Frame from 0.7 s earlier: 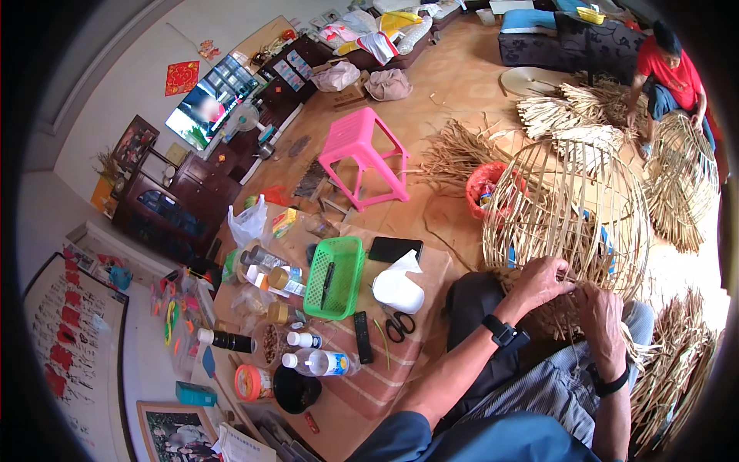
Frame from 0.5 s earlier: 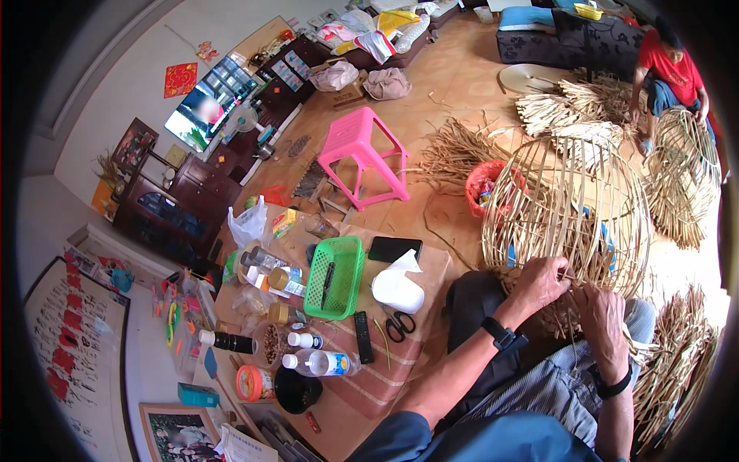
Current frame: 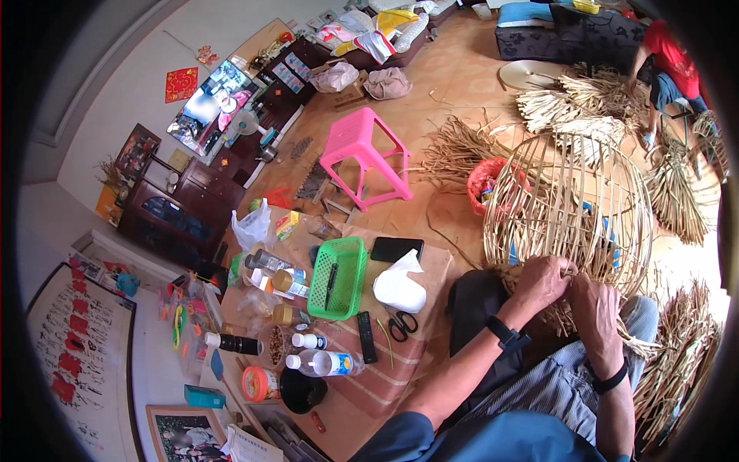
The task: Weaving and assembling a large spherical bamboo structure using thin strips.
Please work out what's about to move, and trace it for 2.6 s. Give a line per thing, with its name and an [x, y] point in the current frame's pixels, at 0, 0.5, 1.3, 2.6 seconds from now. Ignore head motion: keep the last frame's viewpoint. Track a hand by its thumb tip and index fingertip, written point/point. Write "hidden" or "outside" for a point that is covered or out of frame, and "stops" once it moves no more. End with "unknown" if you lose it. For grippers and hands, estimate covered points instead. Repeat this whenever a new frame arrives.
thin pale weaving strip: [627, 336] [590, 311] [590, 306] [591, 305]
left hand: [566, 280]/[568, 271] [566, 278]/[564, 267] [574, 280]/[580, 258] [576, 278]/[579, 263]
right hand: [579, 287]/[584, 293] [592, 278]/[592, 290] [589, 273]/[588, 277] [606, 260]/[607, 265]

